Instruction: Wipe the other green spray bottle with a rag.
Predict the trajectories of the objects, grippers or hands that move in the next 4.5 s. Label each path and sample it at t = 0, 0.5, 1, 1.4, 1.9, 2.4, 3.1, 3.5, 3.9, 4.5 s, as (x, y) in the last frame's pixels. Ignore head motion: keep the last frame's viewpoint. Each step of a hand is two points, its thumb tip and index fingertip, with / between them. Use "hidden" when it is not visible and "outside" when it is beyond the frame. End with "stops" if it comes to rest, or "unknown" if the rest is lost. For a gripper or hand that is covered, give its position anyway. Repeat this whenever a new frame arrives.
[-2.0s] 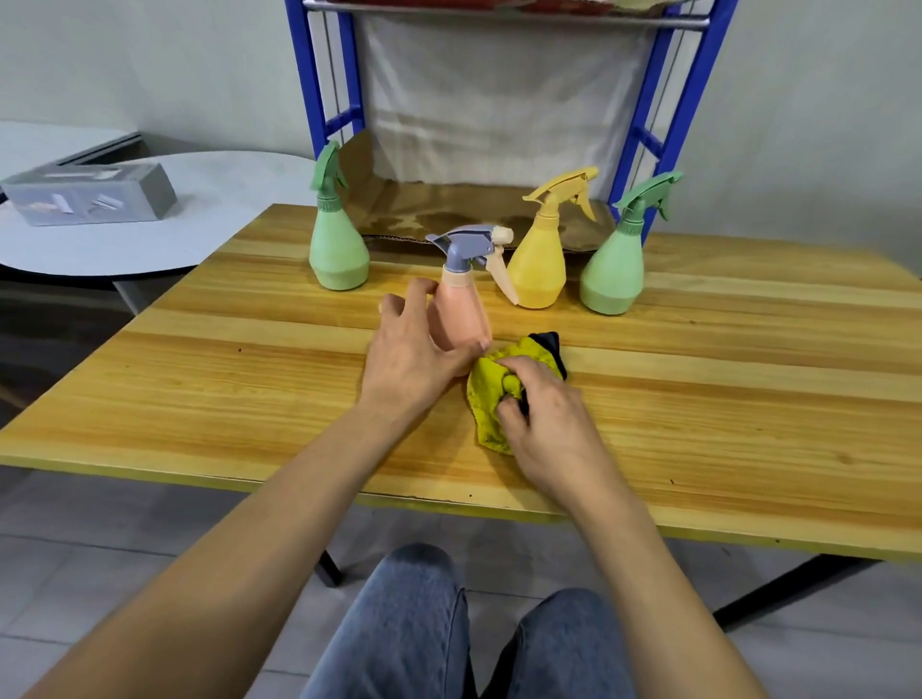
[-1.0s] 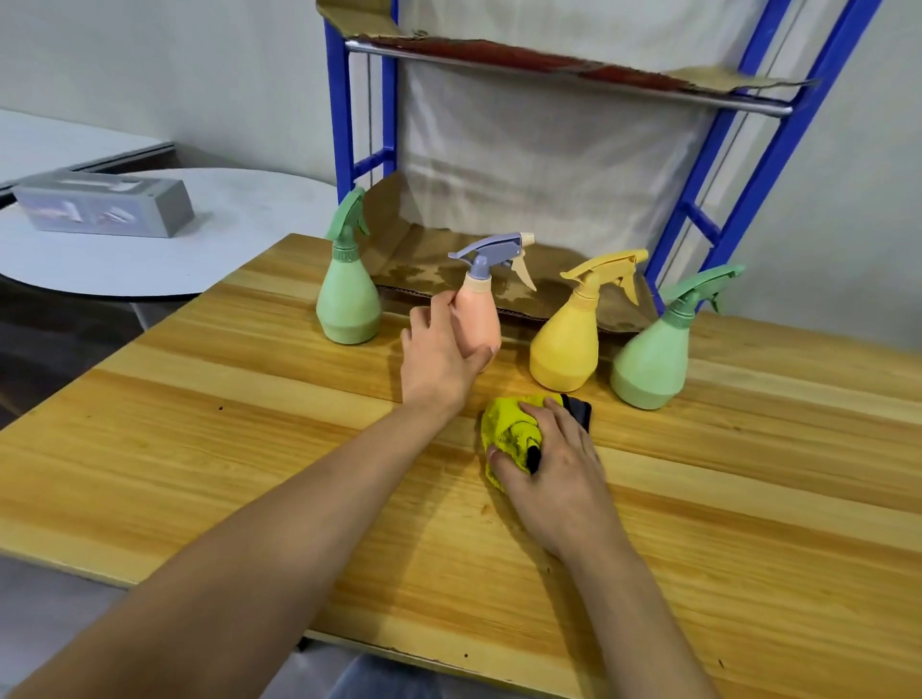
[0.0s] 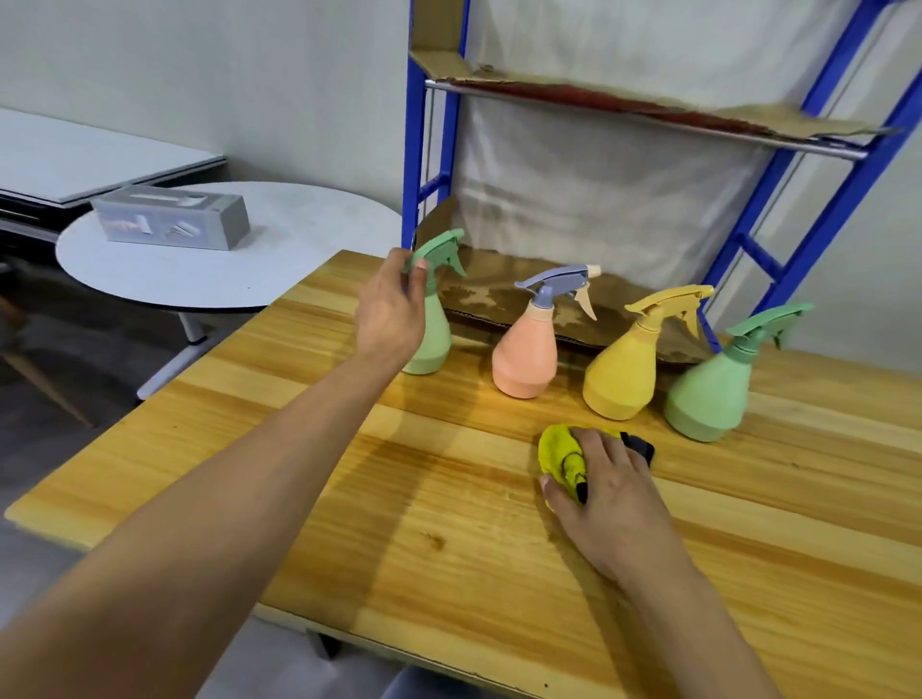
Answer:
green spray bottle: (429, 310) (470, 422) (526, 471) (524, 473) (522, 465) (519, 460) (522, 466) stops
yellow and black rag: (579, 458) (627, 472) (640, 447) (655, 502) (529, 428) (494, 403) (477, 409) (580, 411) (662, 382) (679, 433)
left hand: (421, 257)/(416, 263) (469, 364)/(481, 364) (546, 423)/(546, 411) (549, 426)/(544, 420) (539, 544)/(513, 447) (536, 536)/(501, 434) (539, 544)/(503, 449) (546, 546)/(509, 439) stops
right hand: (544, 478)/(571, 434) (633, 449)/(635, 427) (603, 439)/(636, 393) (629, 489)/(655, 449) (514, 466)/(477, 371) (483, 435)/(480, 358) (465, 438)/(461, 380) (546, 438)/(555, 363) (634, 376)/(632, 352) (646, 422)/(664, 388)

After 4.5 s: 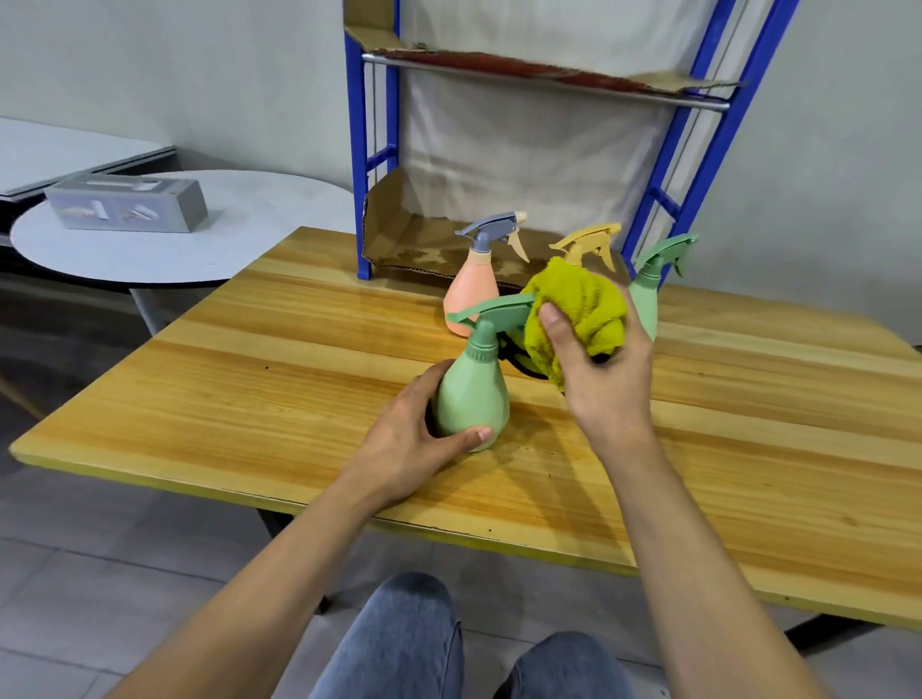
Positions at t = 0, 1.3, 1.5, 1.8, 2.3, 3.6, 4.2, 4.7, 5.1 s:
green spray bottle: (475, 379) (469, 367) (479, 367) (481, 368) (480, 367) (492, 361) stops
yellow and black rag: (575, 317) (514, 363) (523, 361) (524, 403) (524, 384) (533, 398) (522, 370) (538, 416) (533, 357)
left hand: (489, 432)/(459, 359) (487, 358)/(474, 346) (487, 354)/(482, 339) (484, 353)/(480, 332) (486, 352)/(481, 336) (487, 349)/(490, 325) (487, 347)/(489, 317) (482, 350)/(463, 326) (486, 348)/(487, 317)
right hand: (546, 307)/(566, 288) (497, 386)/(528, 326) (508, 382)/(539, 329) (522, 421)/(523, 368) (519, 401)/(524, 346) (529, 418)/(540, 367) (519, 397)/(532, 342) (531, 448)/(533, 384) (527, 381)/(554, 321)

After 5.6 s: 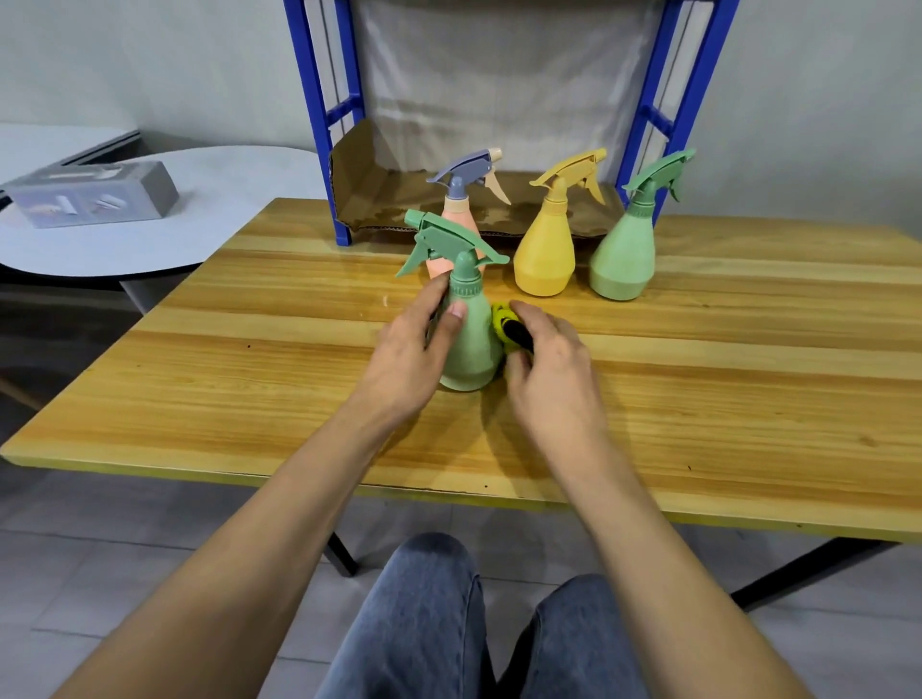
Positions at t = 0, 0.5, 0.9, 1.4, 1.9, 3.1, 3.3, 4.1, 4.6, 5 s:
yellow and black rag: (510, 327) (496, 315) (511, 358) (521, 313) (505, 312) (531, 333) (537, 323) (533, 346) (536, 345) (519, 374)
left hand: (462, 304)/(459, 272) (463, 303)/(462, 272) (463, 304)/(434, 278) (458, 309)/(463, 286) (463, 308)/(458, 284) (469, 354)/(454, 289) (472, 362)/(457, 292) (474, 326)/(429, 309) (489, 370)/(460, 309) (489, 323)/(447, 304)
right hand: (513, 348)/(515, 290) (503, 342)/(505, 281) (508, 391)/(507, 331) (517, 333)/(526, 276) (505, 343)/(509, 282) (554, 355)/(540, 301) (543, 365)/(514, 308) (528, 381)/(533, 323) (525, 380)/(541, 329) (501, 404)/(527, 361)

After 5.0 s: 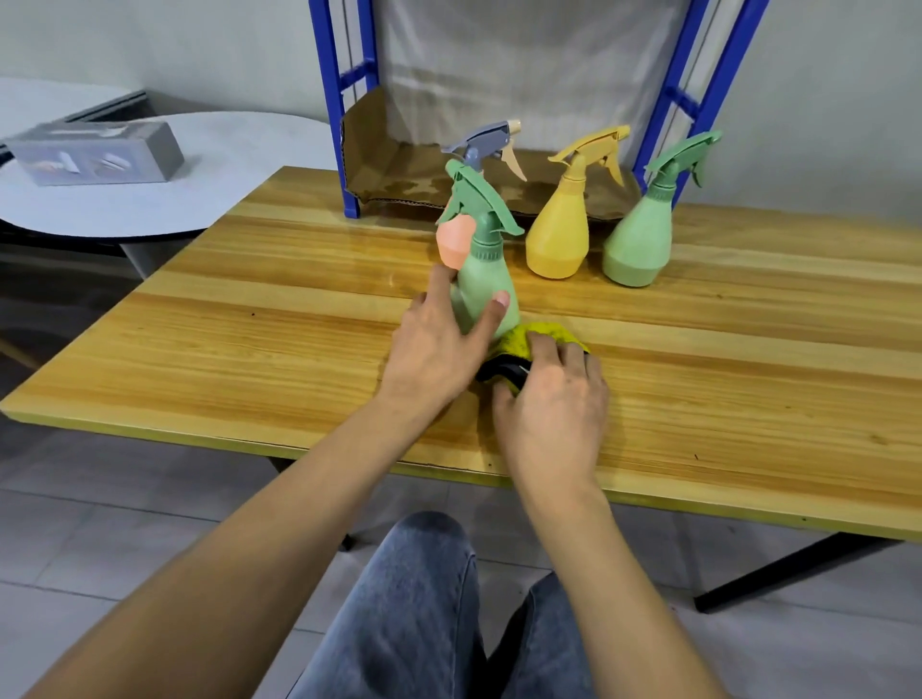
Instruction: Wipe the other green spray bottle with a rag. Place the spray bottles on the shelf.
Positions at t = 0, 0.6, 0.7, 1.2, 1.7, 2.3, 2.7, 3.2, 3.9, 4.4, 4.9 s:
pink spray bottle: (458, 225) (458, 225) (458, 225) (458, 225) (458, 225) (458, 225) (458, 225) (458, 225) (458, 225) (458, 225) (461, 194)
green spray bottle: (484, 281) (476, 285) (471, 280) (462, 293) (400, 257) (384, 192) (383, 200) stops
yellow and black rag: (527, 355) (532, 328) (528, 329) (524, 335) (489, 342) (463, 323) (384, 316) (247, 350) (268, 345) (208, 354) (208, 354)
left hand: (501, 300)/(457, 280) (492, 330)/(453, 262) (500, 322)/(440, 265) (470, 320)/(421, 298) (429, 277)/(375, 253) (421, 210)/(351, 200) (318, 272)/(316, 254) (173, 375)/(183, 325) (216, 348)/(228, 315) (370, 200)/(359, 165) (406, 225)/(376, 189)
right hand: (508, 384)/(536, 342) (519, 347)/(545, 310) (508, 357)/(537, 322) (516, 359)/(531, 316) (471, 374)/(477, 314) (446, 342)/(451, 282) (355, 334)/(368, 277) (187, 388)/(203, 327) (326, 348)/(317, 317) (458, 226)/(476, 203) (435, 203)/(473, 181)

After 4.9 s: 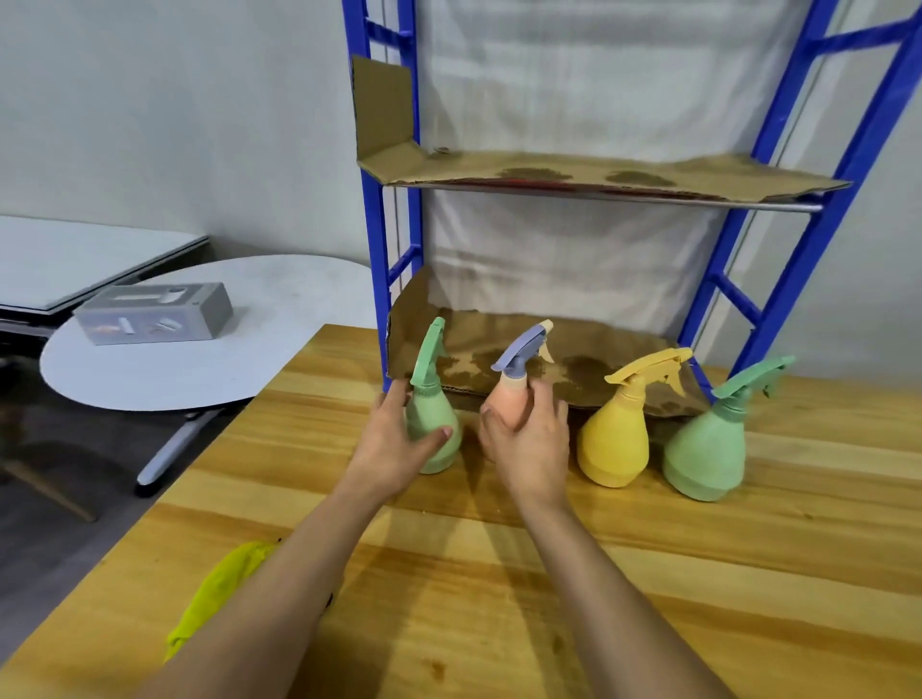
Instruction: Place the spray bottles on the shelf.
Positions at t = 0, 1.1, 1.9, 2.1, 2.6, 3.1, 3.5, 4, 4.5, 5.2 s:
pink spray bottle: (509, 396) (631, 262) (672, 87) (653, 105) stops
green spray bottle: (429, 409) (477, 276) (551, 101) (546, 107) (548, 111) (546, 108) stops
yellow spray bottle: (619, 427) (619, 427) (619, 427) (619, 427) (619, 427) (619, 427) (619, 427) (619, 427) (607, 426) (517, 326)
green spray bottle: (713, 440) (713, 440) (713, 440) (713, 440) (713, 440) (713, 440) (713, 440) (713, 440) (687, 432) (615, 338)
left hand: (450, 432)/(421, 389) (518, 311)/(457, 229) (581, 119)/(529, 80) (575, 129)/(525, 86) (567, 136)/(528, 94) (570, 134)/(520, 94) (607, 210)/(601, 160) (633, 447)/(598, 390) (644, 476)/(590, 410) (546, 357)/(503, 319)
right hand: (482, 410)/(522, 384) (604, 272)/(665, 201) (648, 81)/(696, 49) (623, 103)/(674, 77) (624, 136)/(671, 78) (625, 136)/(683, 73) (715, 197)/(748, 150) (702, 443)/(745, 439) (666, 456)/(719, 421) (601, 356)/(638, 322)

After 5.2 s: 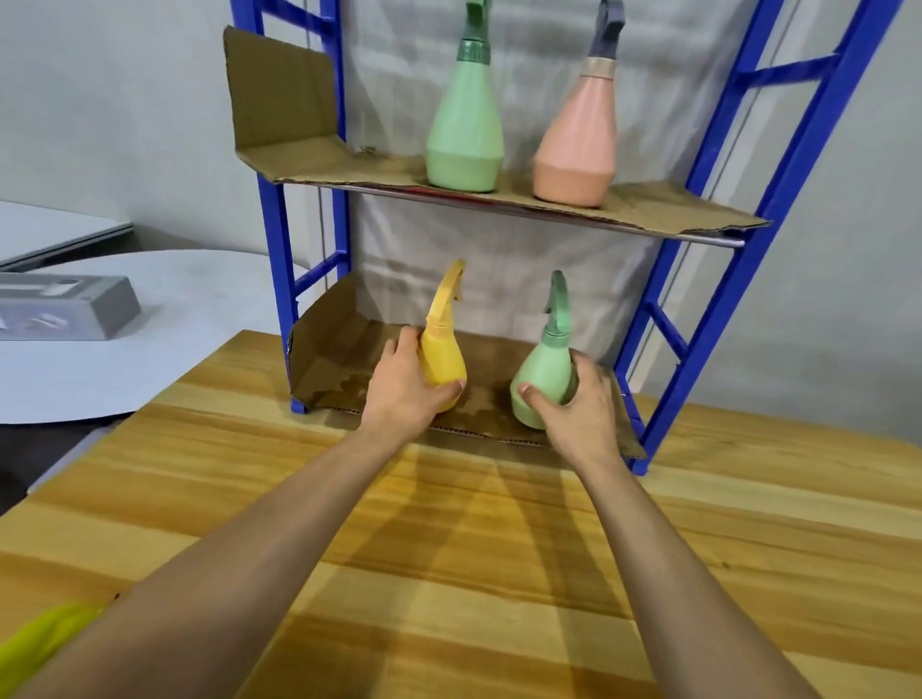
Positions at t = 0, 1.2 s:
right hand: (524, 385)/(566, 350) (504, 384)/(549, 357)

